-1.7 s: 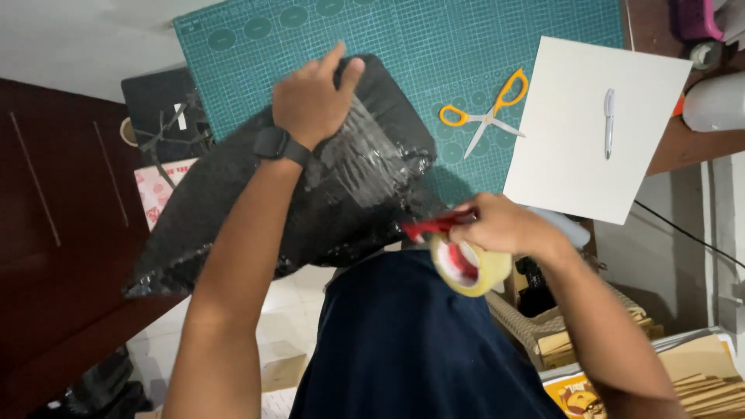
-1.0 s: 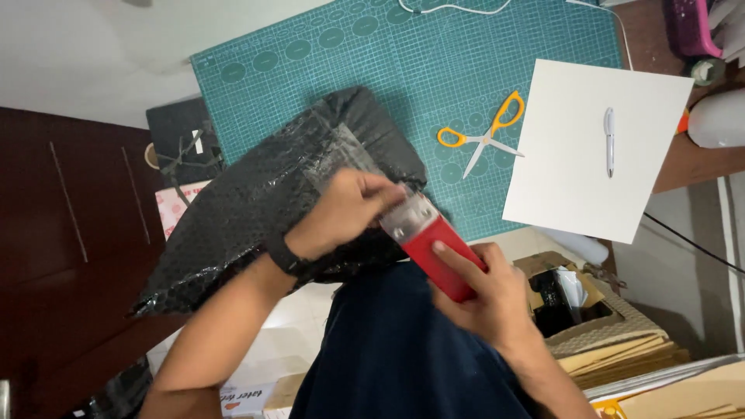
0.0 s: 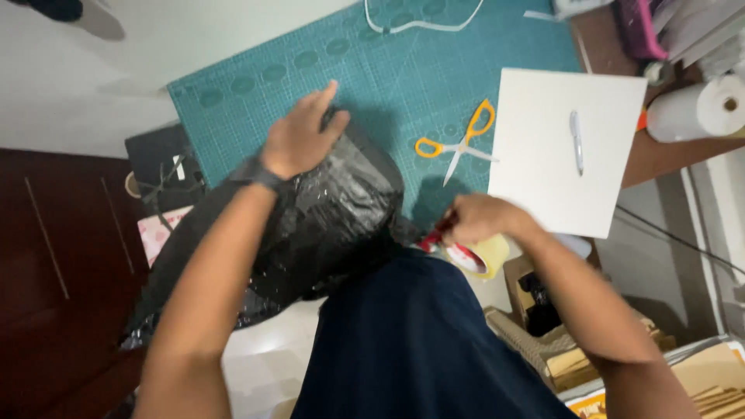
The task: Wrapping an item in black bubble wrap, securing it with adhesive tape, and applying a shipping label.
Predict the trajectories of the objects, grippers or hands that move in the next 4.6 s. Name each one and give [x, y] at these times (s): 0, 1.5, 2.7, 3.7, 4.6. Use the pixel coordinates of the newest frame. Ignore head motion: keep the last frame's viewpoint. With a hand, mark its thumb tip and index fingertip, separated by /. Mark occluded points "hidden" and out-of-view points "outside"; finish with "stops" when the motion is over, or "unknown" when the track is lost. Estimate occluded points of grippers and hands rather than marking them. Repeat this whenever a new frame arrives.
parcel in black bubble wrap: [291, 227] [301, 208] [275, 152] [286, 168] [292, 199]
red tape dispenser with tape roll: [466, 244] [503, 187] stops
left hand: [340, 114]/[335, 90] [295, 316]/[281, 275] [271, 191]/[268, 195] [264, 185]/[226, 163] [272, 219]/[269, 194]
right hand: [443, 239]/[445, 232] [326, 356]/[308, 276] [290, 203]/[297, 185] [287, 194]/[272, 126] [454, 180]/[480, 164]

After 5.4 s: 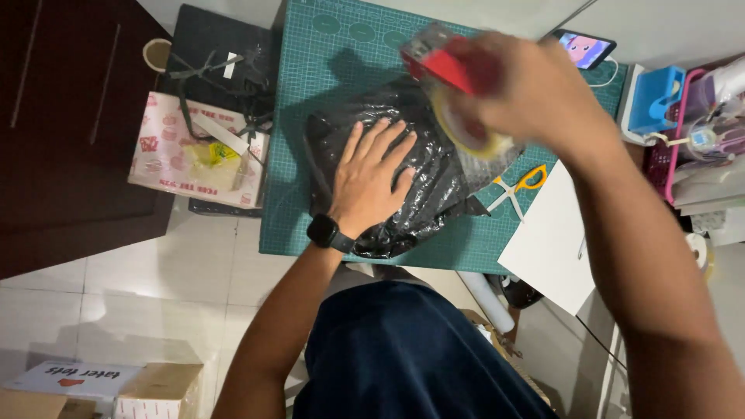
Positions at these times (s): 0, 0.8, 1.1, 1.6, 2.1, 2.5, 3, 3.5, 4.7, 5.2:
parcel in black bubble wrap: [407, 163] [419, 143] [415, 147] [399, 160] [393, 137] [414, 135] [422, 148] [400, 160] [399, 145] [419, 135]
red tape dispenser with tape roll: [462, 93] [522, 258] [550, 213] [447, 78] [440, 77] [491, 275] [526, 260] [460, 74] [467, 184] [453, 277]
left hand: [410, 168]/[414, 134] [412, 161]/[415, 131] [413, 165]/[414, 133] [415, 162]/[411, 119] [405, 151]/[404, 107] [407, 157]/[408, 112] [413, 156]/[414, 146] [411, 164]/[414, 134] [410, 159]/[408, 133] [412, 155]/[415, 132]
right hand: [465, 100]/[463, 55] [544, 268]/[532, 220] [587, 207]/[567, 155] [425, 51]/[420, 31] [372, 43]/[407, 44] [503, 276]/[509, 268] [538, 298]/[561, 243] [458, 73]/[454, 28] [448, 175]/[450, 138] [456, 300]/[464, 255]

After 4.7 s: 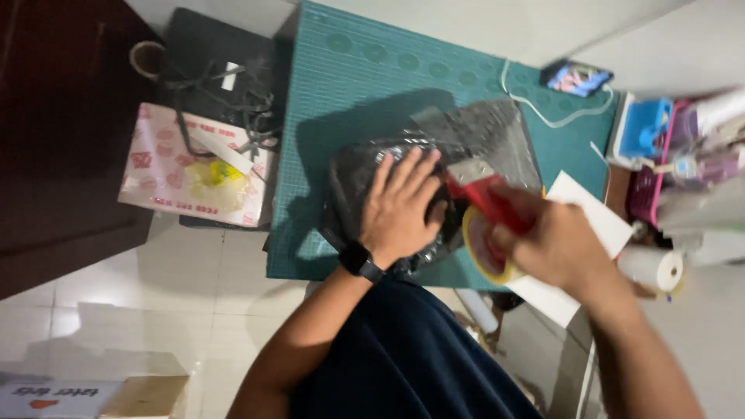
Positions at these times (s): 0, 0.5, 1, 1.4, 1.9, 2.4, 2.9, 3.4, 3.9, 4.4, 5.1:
parcel in black bubble wrap: [431, 186] [451, 177] [447, 174] [471, 182] [476, 183] [476, 183] [462, 183] [446, 182] stops
red tape dispenser with tape roll: [491, 221] [486, 305] [505, 297] [517, 307] [512, 302] [499, 291] [502, 292] [492, 316] [460, 327] [474, 321] [477, 315]
left hand: [445, 205]/[442, 177] [447, 200]/[451, 177] [460, 122]/[455, 101] [496, 211]/[483, 180] [509, 247]/[496, 254] [430, 98]/[420, 106] [492, 160]/[486, 119] [467, 272]/[461, 274] [398, 235]/[426, 272] [399, 76]/[393, 86] [449, 195]/[460, 157]
right hand: [493, 230]/[489, 189] [485, 340]/[489, 292] [498, 281]/[485, 281] [517, 343]/[528, 303] [505, 334]/[527, 307] [495, 324]/[507, 288] [509, 317]/[498, 286] [490, 346]/[498, 322] [453, 356]/[469, 329] [463, 353]/[481, 316] [482, 350]/[476, 301]

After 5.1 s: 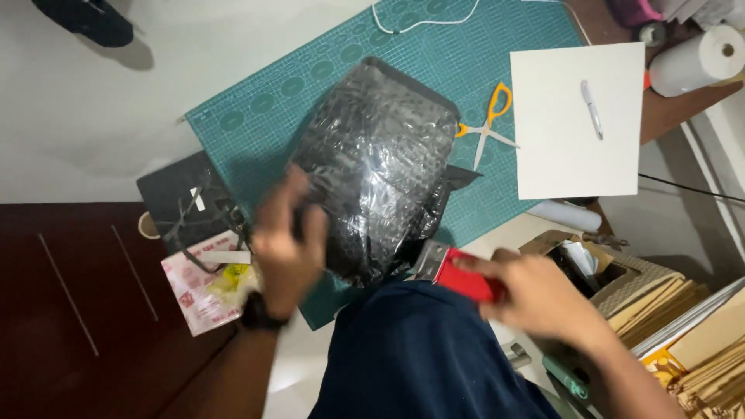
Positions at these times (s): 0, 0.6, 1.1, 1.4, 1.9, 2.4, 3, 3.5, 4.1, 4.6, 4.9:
parcel in black bubble wrap: [370, 172] [370, 172] [370, 172] [370, 172] [370, 172] [370, 172] [364, 184] [370, 180] [371, 162] [372, 170] [358, 183]
red tape dispenser with tape roll: [460, 274] [391, 308] [438, 295] [433, 285] [462, 308] [377, 322] [427, 294] [433, 287] [562, 140] stops
left hand: [321, 210]/[298, 178] [337, 268]/[338, 270] [275, 170]/[275, 162] [256, 161]/[266, 148] [379, 301]/[381, 273] [311, 277]/[320, 275] [269, 188]/[268, 183] [298, 183]/[282, 162] [407, 256]/[410, 220] [309, 246]/[279, 231] [305, 212]/[295, 190]
right hand: [482, 305]/[454, 260] [407, 339]/[393, 311] [447, 332]/[441, 288] [425, 303]/[421, 272] [480, 349]/[458, 298] [398, 359]/[382, 329] [434, 331]/[426, 298] [435, 313]/[435, 281] [554, 166]/[559, 139] [469, 106]/[459, 94] [436, 107]/[422, 120]

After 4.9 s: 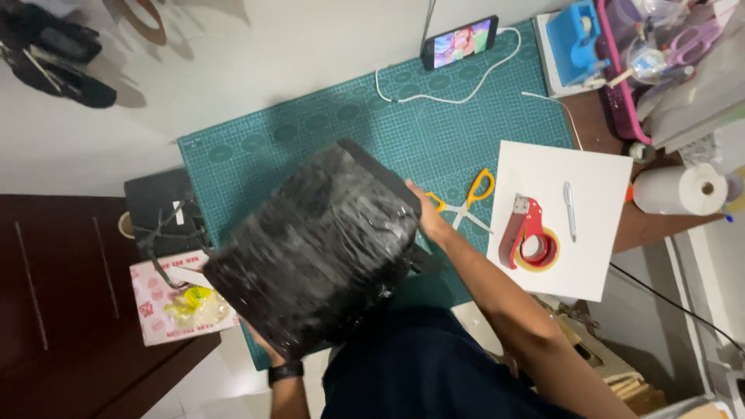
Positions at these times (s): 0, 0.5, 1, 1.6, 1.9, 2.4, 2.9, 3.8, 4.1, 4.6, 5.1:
parcel in black bubble wrap: [317, 250] [315, 270] [317, 160] [348, 236] [330, 269] [332, 231] [336, 219] [321, 229] [314, 234] [317, 235] [321, 237]
left hand: [246, 287]/[251, 250] [156, 335]/[203, 288] [230, 278]/[225, 245] [232, 325]/[236, 290] [246, 403]/[228, 350] [281, 312]/[253, 312] [241, 303]/[221, 310] [289, 325]/[284, 326] [353, 302]/[360, 267] [352, 300]/[360, 265] [349, 284]/[359, 258]
right hand: [414, 182]/[401, 187] [451, 200]/[418, 191] [419, 193]/[426, 164] [450, 237]/[438, 224] [447, 297]/[454, 243] [369, 277]/[389, 259] [357, 246]/[366, 229] [358, 245]/[369, 230] [367, 252]/[382, 229] [358, 217]/[333, 152] [361, 236]/[350, 230]

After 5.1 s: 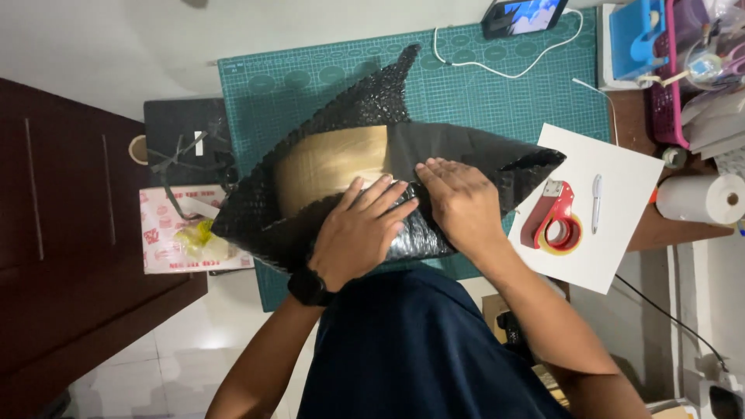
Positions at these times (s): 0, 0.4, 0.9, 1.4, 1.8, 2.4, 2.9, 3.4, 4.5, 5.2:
parcel in black bubble wrap: [372, 180] [372, 191] [373, 196] [372, 192] [354, 186] [365, 207] [365, 206] [371, 199] [371, 204] [369, 208]
red tape dispenser with tape roll: [552, 221] [552, 221] [552, 221] [552, 221] [552, 221] [552, 221] [552, 221] [552, 221] [561, 218] [639, 174]
left hand: [404, 225]/[417, 202] [405, 222]/[409, 192] [401, 212]/[410, 186] [399, 215]/[415, 187] [398, 216]/[404, 191] [392, 223]/[400, 212] [388, 209]/[384, 206] [389, 205]/[380, 190] [399, 209]/[395, 204] [389, 206]/[394, 205]
right hand: [427, 178]/[416, 171] [429, 203]/[415, 182] [436, 239]/[435, 235] [482, 177]/[476, 169] [386, 73]/[374, 77] [391, 201]/[382, 196] [399, 205]/[388, 196] [400, 206]/[390, 199] [545, 220]/[577, 219] [606, 208]/[677, 175]

